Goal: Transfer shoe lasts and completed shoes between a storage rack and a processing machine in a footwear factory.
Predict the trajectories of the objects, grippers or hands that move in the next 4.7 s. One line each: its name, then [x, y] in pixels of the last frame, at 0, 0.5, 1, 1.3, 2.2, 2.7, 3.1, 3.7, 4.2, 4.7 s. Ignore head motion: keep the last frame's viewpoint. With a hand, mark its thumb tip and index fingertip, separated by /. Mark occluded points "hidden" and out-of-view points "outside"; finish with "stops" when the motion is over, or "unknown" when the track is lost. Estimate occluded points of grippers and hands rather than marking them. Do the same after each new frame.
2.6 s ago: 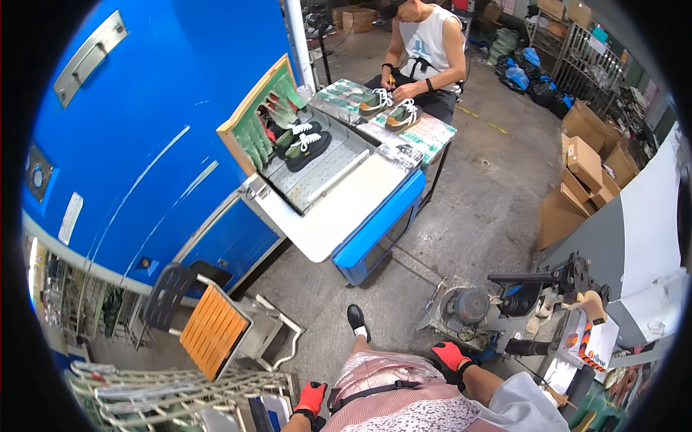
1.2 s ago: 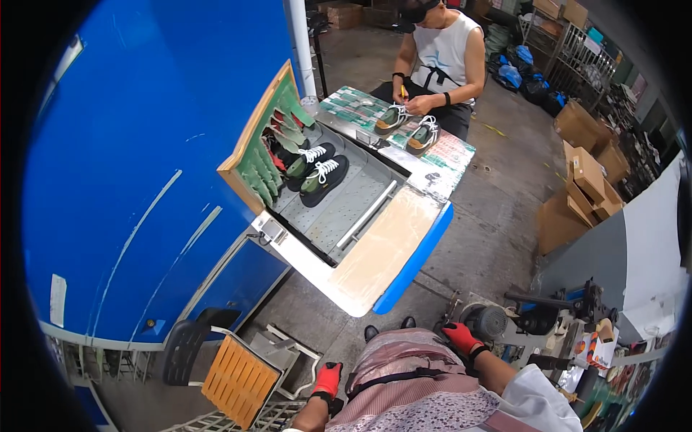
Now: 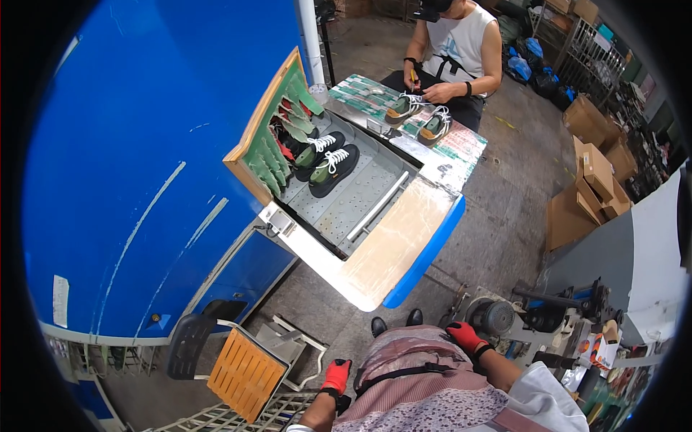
tattered green and red strip curtain: [281, 135] [281, 135] [281, 135] [281, 135] [265, 149] [257, 142] [268, 131] [280, 123] stops
left hand: [349, 362]/[347, 366] [349, 360]/[347, 365] [340, 343]/[343, 346] [349, 300]/[341, 296] [369, 323]/[346, 320] [377, 327]/[359, 325] [315, 257]/[306, 272] [380, 337]/[363, 352] [370, 323]/[351, 310] [363, 309]/[339, 305]
right hand: [446, 330]/[447, 330] [446, 333]/[446, 333] [439, 294]/[441, 284] [345, 190]/[339, 161] [278, 124]/[270, 109] [265, 108]/[268, 101] [275, 110]/[274, 101] [290, 111]/[284, 101] [347, 178]/[332, 156] [334, 186]/[318, 169]

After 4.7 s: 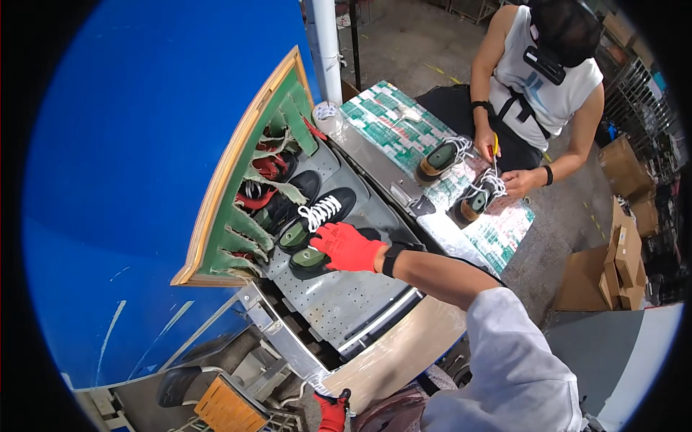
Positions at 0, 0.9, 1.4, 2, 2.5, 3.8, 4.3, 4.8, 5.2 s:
black sneaker with white laces: [322, 255] [415, 141] [420, 143] [415, 140] stops
black sneaker with white laces: [317, 218] [317, 218] [317, 218] [327, 236] [372, 112] [392, 122] stops
black sneaker with black laces: [290, 198] [290, 198] [290, 198] [290, 198] [290, 198] [368, 258] [456, 268] [441, 247] [433, 239]
left hand: [348, 392]/[324, 383] [350, 402]/[328, 390] [355, 398]/[336, 388] [350, 400]/[332, 391] [352, 400]/[346, 396] [350, 395]/[330, 385] stops
right hand: [333, 267]/[315, 242] [423, 135]/[411, 127] [421, 133]/[405, 124] [335, 248]/[311, 225] [383, 111]/[366, 98] [390, 266]/[363, 239] [473, 278]/[449, 251] [458, 255]/[434, 233] [453, 247]/[424, 233]

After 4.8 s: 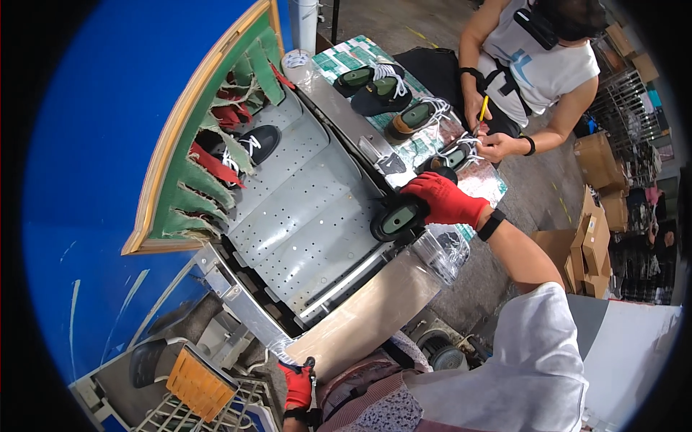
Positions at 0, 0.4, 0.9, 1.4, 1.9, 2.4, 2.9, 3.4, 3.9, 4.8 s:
black sneaker with black laces: [409, 210] [401, 201] [410, 207] [410, 207] [410, 207] [410, 207] [410, 207] [410, 207] [416, 194] [369, 269]
black sneaker with loose white laces: [247, 149] [247, 149] [247, 149] [263, 154] [315, 193] [384, 182] [380, 180] [389, 167] [397, 164] [357, 239]
left hand: [308, 364]/[289, 353] [310, 364]/[293, 356] [313, 364]/[294, 356] [312, 362]/[294, 352] [313, 360]/[292, 352] [308, 362]/[287, 352] [303, 360]/[280, 350] [344, 230]/[319, 196] [370, 215]/[350, 187] [302, 404]/[293, 398]
right hand: [427, 219]/[402, 194] [422, 210]/[392, 193] [392, 181]/[363, 173] [242, 190]/[232, 166] [345, 192]/[310, 170] [402, 175]/[373, 168] [391, 167]/[362, 154] [416, 229]/[442, 202] [384, 240]/[423, 212] [351, 330]/[339, 310]

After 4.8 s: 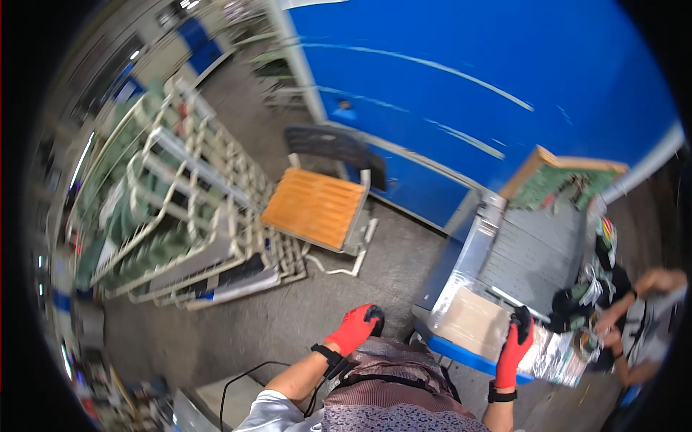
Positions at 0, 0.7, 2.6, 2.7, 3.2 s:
left hand: [379, 320]/[379, 310] [297, 398]/[301, 398] [336, 390]/[336, 390] stops
right hand: [513, 327]/[524, 312] [217, 234]/[212, 208] [282, 280]/[287, 280] [283, 280]/[289, 279] [254, 314]/[262, 310]

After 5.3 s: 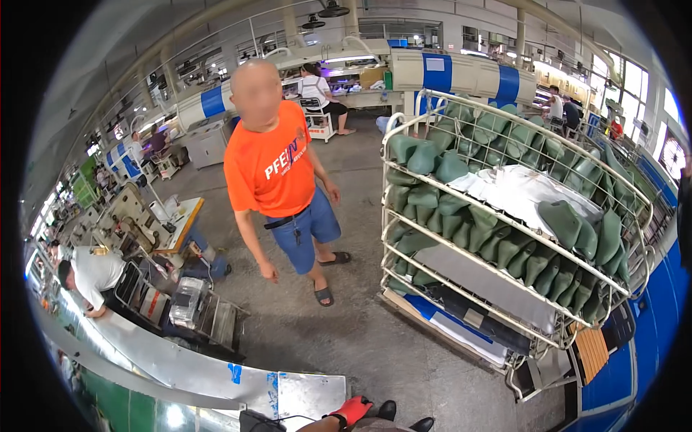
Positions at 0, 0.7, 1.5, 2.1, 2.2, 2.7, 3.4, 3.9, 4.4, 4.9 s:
left hand: [371, 405]/[364, 404] [372, 406]/[365, 404] [350, 406]/[354, 406] [337, 400]/[343, 396] [343, 397]/[347, 394] [403, 387]/[406, 384] [481, 382]/[482, 380] [512, 396]/[512, 396] [567, 426]/[566, 427] outside

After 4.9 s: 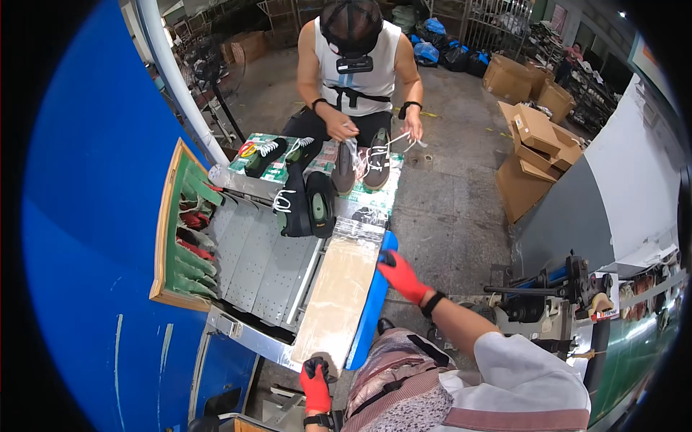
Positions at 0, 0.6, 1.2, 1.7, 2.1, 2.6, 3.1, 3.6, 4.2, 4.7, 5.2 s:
brown sneaker with gum sole: [345, 166] [352, 162] [375, 184] [441, 312] [474, 380] [552, 392] [573, 401] [579, 365] [578, 368] [583, 373] [517, 431]
green shoe last: [350, 140] [350, 141] [360, 156] [439, 276] [497, 353] [595, 378] hidden hidden hidden hidden [585, 377]
left hand: [320, 365]/[320, 362] [326, 370]/[321, 371] [282, 283]/[272, 279] [292, 240]/[299, 238] [396, 322]/[396, 305] [535, 406]/[542, 391] [557, 426]/[561, 393] [574, 385]/[562, 361] [558, 369]/[565, 365] [562, 378]/[564, 376] outside/[505, 419]
right hand: [380, 264]/[381, 254] [340, 169]/[361, 166] [374, 182]/[386, 171] [450, 329]/[466, 301] [482, 405]/[498, 378] [557, 409]/[574, 388] [570, 396]/[583, 378] [575, 355]/[595, 331] [576, 366]/[594, 346] [576, 375]/[599, 357] [576, 366]/[570, 361]

